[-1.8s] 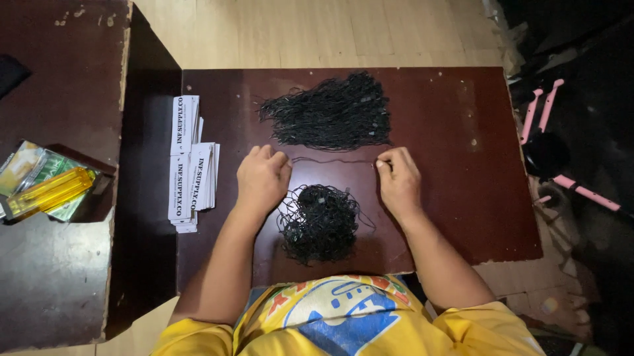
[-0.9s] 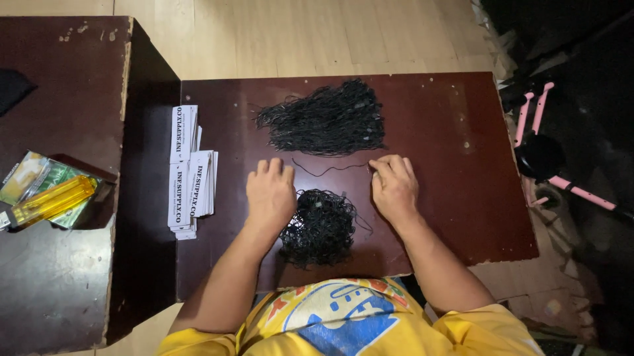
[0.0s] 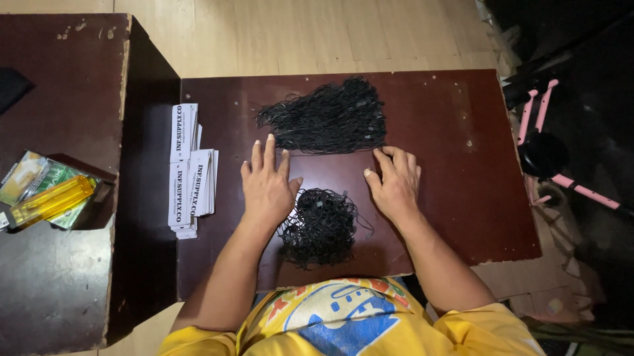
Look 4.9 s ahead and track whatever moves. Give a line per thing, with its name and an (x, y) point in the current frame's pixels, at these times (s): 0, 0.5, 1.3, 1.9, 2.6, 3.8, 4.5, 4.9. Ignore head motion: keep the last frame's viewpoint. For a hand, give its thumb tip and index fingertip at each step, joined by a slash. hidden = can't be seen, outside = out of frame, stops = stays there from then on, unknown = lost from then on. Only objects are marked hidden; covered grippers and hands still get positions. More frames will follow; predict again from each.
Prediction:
tangled clump of black strings: (319, 225) (319, 225) (318, 228) (322, 234) (310, 239) (309, 242) (310, 246) (309, 250)
left hand: (300, 182)/(286, 155) (330, 196)/(329, 172) (322, 191)/(322, 188) (350, 211)/(347, 171) (334, 223)/(338, 223) (335, 221)/(344, 215) (331, 217)/(329, 219) (333, 233)/(339, 230)
right hand: (367, 172)/(376, 154) (358, 179)/(356, 162) (347, 196)/(343, 192) (345, 202)/(349, 202) (389, 161)/(388, 167) (398, 159)/(397, 165) (382, 168)/(382, 173) (403, 157)/(403, 163)

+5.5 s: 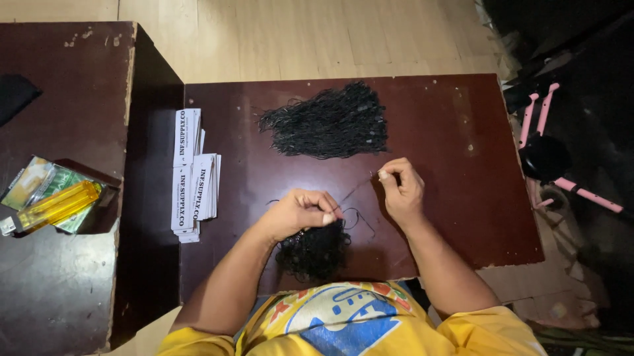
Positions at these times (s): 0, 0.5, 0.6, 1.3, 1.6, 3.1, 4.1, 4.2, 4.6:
tangled clump of black strings: (311, 246) (311, 244) (311, 243) (312, 247) (315, 239) (314, 233) stops
black tag string: (355, 191) (347, 187) (342, 191) (362, 193) (350, 184) (333, 167) stops
left hand: (335, 218)/(333, 218) (324, 209)/(325, 206) (316, 213)/(318, 211) (335, 227)/(337, 223) (332, 198)/(328, 201) (272, 171)/(278, 168) (297, 191)/(289, 168) stops
right hand: (383, 169)/(384, 174) (384, 169)/(385, 176) (377, 174)/(378, 180) (397, 163)/(398, 169) (381, 169)/(382, 174) (387, 167)/(389, 161) (373, 172)/(379, 155) stops

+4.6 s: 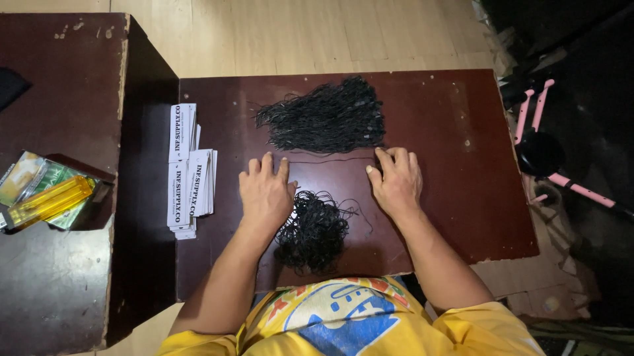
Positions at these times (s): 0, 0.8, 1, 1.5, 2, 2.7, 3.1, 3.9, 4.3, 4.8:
left hand: (294, 186)/(284, 162) (297, 179)/(283, 152) (299, 176)/(284, 150) (286, 164)/(263, 135) (275, 162)/(254, 135) (306, 193)/(310, 181) (314, 209)/(318, 198) (295, 197)/(300, 194) (321, 192)/(328, 183) (312, 199)/(323, 192)
right hand: (368, 167)/(377, 152) (371, 168)/(376, 155) (370, 168)/(376, 153) (369, 189)/(363, 185) (372, 197)/(353, 190) (337, 212)/(332, 205) (338, 195)/(334, 195) (347, 185)/(342, 180) (332, 196)/(330, 192) (340, 186)/(340, 192)

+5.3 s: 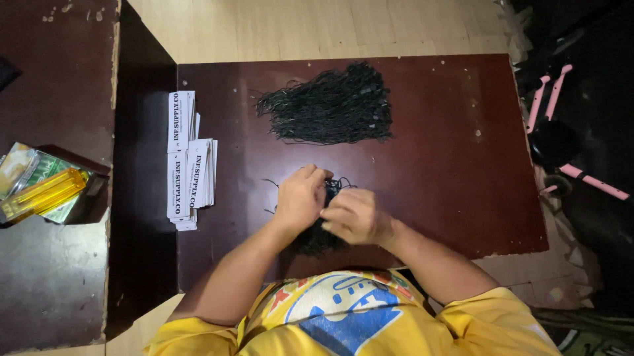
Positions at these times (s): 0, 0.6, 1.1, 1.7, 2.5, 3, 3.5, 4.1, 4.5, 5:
black tag string: hidden hidden (344, 188) (336, 152) (330, 159) (332, 158) (331, 147) stops
left hand: (320, 183)/(329, 180) (317, 180)/(325, 173) (339, 207)/(332, 203) (289, 158)/(290, 163) (268, 161)/(273, 156) (279, 176)/(280, 175) (280, 171)/(285, 158) (283, 166)/(286, 148) (291, 166)/(296, 146) (339, 200)/(340, 167)
right hand: (322, 224)/(323, 216) (320, 223)/(319, 219) (353, 178)/(345, 175) (384, 151)/(381, 146) (399, 154)/(387, 151) (390, 160)/(378, 160) (394, 158)/(383, 153) (388, 157)/(383, 147) (340, 183)/(339, 177) (344, 189)/(346, 190)

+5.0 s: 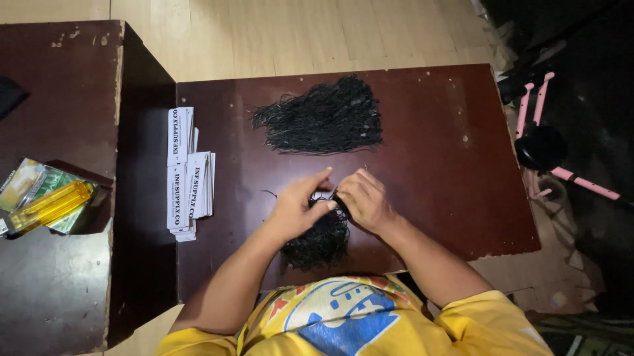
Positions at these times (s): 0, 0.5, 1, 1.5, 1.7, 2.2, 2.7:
black tag string: hidden (342, 191) (354, 182) (331, 160) (331, 162) (333, 157) (331, 154)
left hand: (334, 205)/(334, 173) (334, 208)/(332, 210) (328, 226)/(327, 228) (287, 170)/(280, 173) (289, 171)/(285, 171) (281, 173)/(286, 165) (287, 173)/(287, 161)
right hand: (337, 194)/(339, 194) (357, 176)/(351, 176) (385, 153)/(381, 151) (380, 158)/(381, 156) (374, 162)/(377, 160) (387, 160)/(383, 154) (385, 162)/(376, 160)

